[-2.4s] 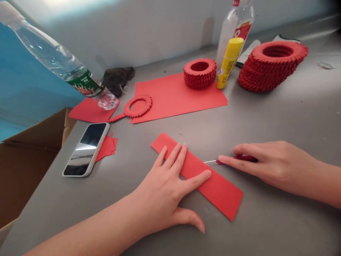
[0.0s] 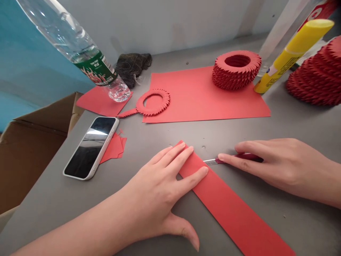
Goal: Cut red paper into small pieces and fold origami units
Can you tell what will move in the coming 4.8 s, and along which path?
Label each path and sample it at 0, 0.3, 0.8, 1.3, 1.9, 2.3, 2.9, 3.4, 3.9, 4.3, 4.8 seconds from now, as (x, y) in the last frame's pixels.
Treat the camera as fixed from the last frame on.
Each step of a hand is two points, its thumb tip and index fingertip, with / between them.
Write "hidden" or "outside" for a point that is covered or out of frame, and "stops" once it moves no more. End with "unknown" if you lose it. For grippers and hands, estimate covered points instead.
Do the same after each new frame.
red-handled craft knife: (242, 157) (232, 149) (231, 146) (231, 147) (231, 149) (226, 144) (219, 138) (213, 134) (266, 136) (300, 153) (271, 236)
red paper strips: (227, 205) (227, 205) (227, 205) (227, 205) (227, 205) (227, 205) (227, 205) (227, 205) (224, 208) (228, 192) (185, 188)
left hand: (200, 252)/(206, 169) (199, 247)/(206, 170) (198, 236)/(206, 168) (190, 217)/(197, 161) unknown
right hand: (251, 161)/(223, 156) (240, 153)/(215, 149) (236, 150)/(213, 148) (239, 150)/(213, 146) (239, 154)/(213, 148) (231, 148)/(210, 144) (222, 141)/(202, 139) (216, 135)/(196, 135) (265, 138)/(240, 127) (310, 150)/(278, 134) (287, 206)/(251, 180)

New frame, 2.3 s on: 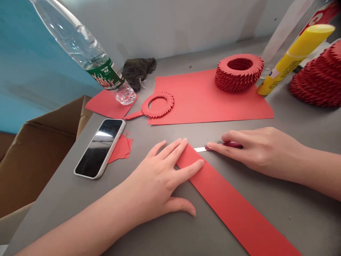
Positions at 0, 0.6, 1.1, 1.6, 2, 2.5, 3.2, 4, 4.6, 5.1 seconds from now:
red-handled craft knife: (229, 145) (222, 139) (216, 135) (268, 137) (303, 154) (274, 232) hidden hidden hidden outside
red paper strips: (228, 202) (228, 202) (228, 202) (229, 211) (233, 195) (190, 189) (198, 196) (194, 190) (191, 182) (195, 186)
left hand: (196, 215)/(202, 162) (196, 215)/(201, 163) (197, 214)/(201, 163) (204, 200)/(203, 169) (208, 204)/(192, 175) (185, 198)/(188, 163) (206, 214)/(200, 177) (211, 240)/(220, 221) (194, 169)/(192, 143) (203, 188)/(205, 148)
right hand: (235, 150)/(213, 145) (226, 142)/(206, 141) (220, 137)/(200, 136) (269, 139)/(243, 128) (314, 152)/(281, 136) (290, 206)/(255, 181) outside outside/(229, 249) outside/(226, 251) outside/(318, 255)

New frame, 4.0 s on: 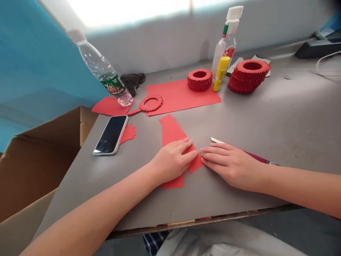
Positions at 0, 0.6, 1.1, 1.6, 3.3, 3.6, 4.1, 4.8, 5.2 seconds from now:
red-handled craft knife: (250, 156) (250, 156) (240, 152) (237, 180) hidden hidden (225, 152) (219, 144) (218, 141)
left hand: (192, 158)/(196, 152) (180, 133)/(177, 121) (186, 139)/(184, 120) (189, 149)/(194, 131) (185, 193)/(200, 157) (185, 195)/(201, 160) (184, 195)/(200, 155) (184, 183)/(196, 152) (181, 176)/(193, 145)
right hand: (213, 167)/(202, 162) (216, 171)/(201, 164) (246, 160)/(234, 148) (259, 186)/(237, 173) unknown

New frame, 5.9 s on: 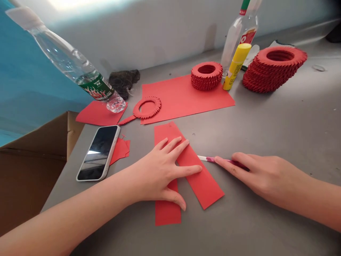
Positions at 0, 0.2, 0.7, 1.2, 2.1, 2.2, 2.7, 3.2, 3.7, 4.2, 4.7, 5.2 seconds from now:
red-handled craft knife: (232, 163) (225, 154) (222, 151) (216, 146) (210, 138) (209, 136) (203, 131) (202, 130) (198, 126) (198, 125) (199, 124) (194, 122)
left hand: (185, 209)/(202, 168) (185, 209)/(201, 167) (179, 189)/(194, 156) (177, 188)/(193, 155) (173, 174)/(186, 144) (173, 174)/(186, 144) (171, 171)/(184, 142) (173, 165)/(180, 133) (174, 163)/(181, 134) stops
right hand: (244, 169)/(218, 159) (235, 160)/(212, 152) (233, 156)/(209, 149) (226, 150)/(205, 144) (217, 142)/(197, 136) (216, 140)/(197, 135) (209, 133)/(191, 129) (209, 134)/(191, 129) (205, 129)/(187, 125) (204, 128)/(187, 125) (205, 127)/(188, 123) (201, 125)/(185, 121)

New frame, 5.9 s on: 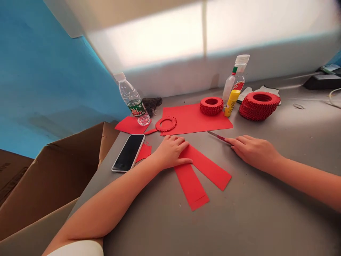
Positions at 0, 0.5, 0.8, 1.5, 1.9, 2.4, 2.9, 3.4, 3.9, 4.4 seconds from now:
red-handled craft knife: (226, 141) (220, 155) stops
red paper strips: (200, 163) (192, 173) (191, 167) (198, 147) (160, 145) (160, 148) (170, 149) (171, 149) (170, 146) (171, 146)
left hand: (193, 162)/(188, 145) (182, 176)/(190, 148) (187, 174)/(187, 153) (169, 130)/(166, 130) (169, 142)/(176, 131) (180, 155)/(182, 144) (174, 144)/(183, 145) (178, 147)/(180, 137) (173, 140)/(175, 135) (170, 136)/(174, 134)
right hand: (237, 147)/(226, 141) (196, 178)/(198, 155) (194, 176)/(193, 149) (199, 149)/(196, 146) (173, 160)/(170, 151) (155, 142)/(154, 134) (176, 127)/(177, 121) (178, 129)/(179, 122) (182, 130)/(183, 123) (185, 129)/(184, 121)

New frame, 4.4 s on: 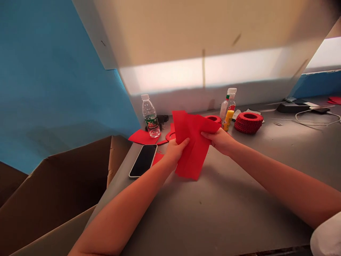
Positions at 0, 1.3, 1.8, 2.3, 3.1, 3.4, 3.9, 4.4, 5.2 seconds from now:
red paper strips: (193, 145) (191, 135) (191, 138) (193, 140) (192, 138) (193, 140) (192, 142) (194, 142) (190, 140)
left hand: (191, 138)/(191, 139) (194, 144)/(193, 146) (195, 145)/(193, 144) (197, 150)/(196, 147) (196, 148)/(197, 147) (199, 154)/(201, 148) (201, 157)/(204, 152) (199, 157)/(203, 153) (199, 158)/(201, 156)
right hand: (202, 133)/(200, 128) (194, 131)/(191, 121) (200, 126)/(199, 124) (206, 114)/(204, 117) (198, 133)/(193, 123) (190, 132)/(186, 131) (187, 136)/(178, 126) (187, 138)/(179, 135) (184, 136)/(180, 135)

